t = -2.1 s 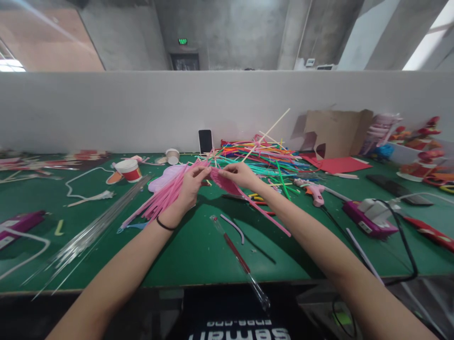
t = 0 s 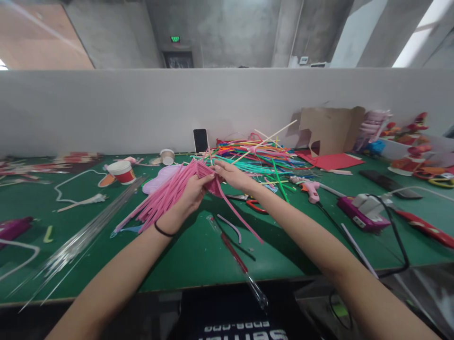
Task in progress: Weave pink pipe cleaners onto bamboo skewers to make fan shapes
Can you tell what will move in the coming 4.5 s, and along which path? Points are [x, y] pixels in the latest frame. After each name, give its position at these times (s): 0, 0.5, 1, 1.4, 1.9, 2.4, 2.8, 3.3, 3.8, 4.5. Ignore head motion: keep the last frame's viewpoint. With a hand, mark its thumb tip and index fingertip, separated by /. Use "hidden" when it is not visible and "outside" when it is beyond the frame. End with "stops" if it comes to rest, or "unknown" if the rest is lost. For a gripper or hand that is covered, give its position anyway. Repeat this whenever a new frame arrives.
pink pipe-cleaner fan on bamboo skewer: [212, 181] [211, 178] [208, 177] [207, 177] [199, 174] [191, 172] [195, 171] [189, 170] [190, 169] [193, 169]
right hand: [212, 168]/[207, 160] [218, 167]/[211, 163] [216, 172]/[205, 164] [215, 171]/[210, 164] [221, 196]/[226, 192] [226, 172]/[224, 172] [220, 169]/[215, 169] [232, 156]/[231, 142] [225, 177]/[223, 174] [211, 172]/[215, 175]

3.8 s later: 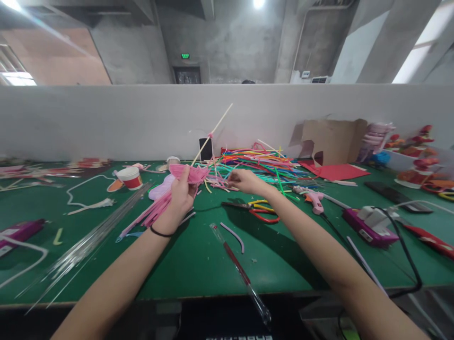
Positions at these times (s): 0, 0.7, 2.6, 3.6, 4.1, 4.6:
pink pipe-cleaner fan on bamboo skewer: [196, 177] [199, 177] [207, 195] [204, 179] [208, 181] [208, 183]
right hand: [229, 185]/[227, 182] [216, 180]/[220, 183] [216, 180]/[217, 180] [216, 168]/[213, 166] [215, 171]/[209, 171] [213, 176]/[211, 179]

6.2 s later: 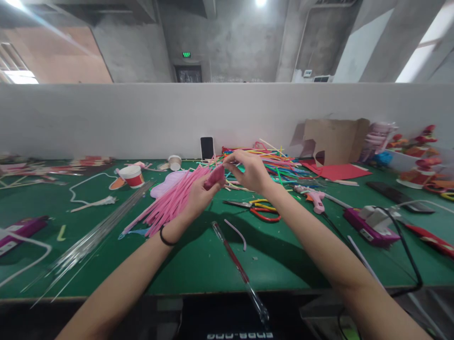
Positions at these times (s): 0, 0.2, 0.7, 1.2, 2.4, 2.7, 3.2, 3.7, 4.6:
pink pipe-cleaner fan on bamboo skewer: [216, 176] [215, 173] [211, 175] [222, 173] [219, 187] [218, 187] [211, 147] [192, 177] [195, 176]
red and yellow handled scissors: [255, 208] [255, 208] [255, 208] [255, 208] [255, 208] [255, 208] [255, 208] [255, 208] [253, 198]
right hand: [225, 166]/[224, 169] [227, 162]/[224, 160] [239, 157]/[234, 157] [231, 160]/[229, 164] [227, 173]/[225, 177] [225, 171]/[229, 177] [227, 161]/[224, 163] [251, 183]/[257, 190] [254, 202]/[255, 198]

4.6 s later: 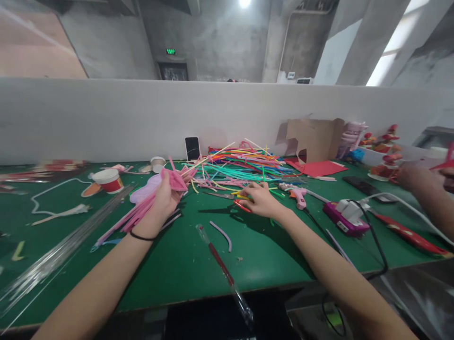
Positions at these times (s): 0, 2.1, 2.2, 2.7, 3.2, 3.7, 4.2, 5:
pink pipe-cleaner fan on bamboo skewer: [177, 179] hidden [189, 186] stops
red and yellow handled scissors: [238, 198] [230, 205] [230, 205] [226, 207] stops
right hand: [240, 202]/[240, 198] [225, 213]/[233, 201] [224, 214]/[232, 201] [223, 218]/[228, 204] [220, 222]/[226, 206] [222, 219]/[229, 209] [225, 217]/[229, 211] [229, 214]/[232, 210]

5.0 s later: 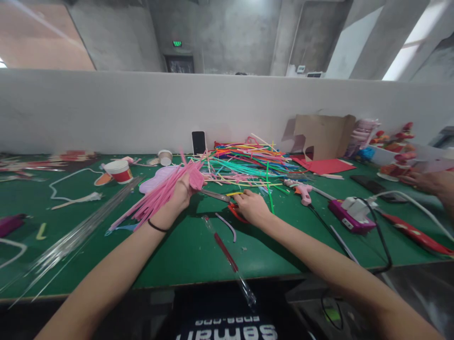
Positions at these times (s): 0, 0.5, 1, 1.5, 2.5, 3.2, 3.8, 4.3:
pink pipe-cleaner fan on bamboo skewer: [195, 178] [195, 177] [196, 179] [196, 181] [190, 169] [205, 175] [202, 177] [202, 178]
right hand: [234, 206]/[236, 203] [233, 204]/[237, 201] [237, 203]/[238, 201] [233, 210]/[236, 205] [236, 212]/[242, 206] [230, 177]/[227, 179] [226, 184]/[225, 188] [226, 185]/[225, 188]

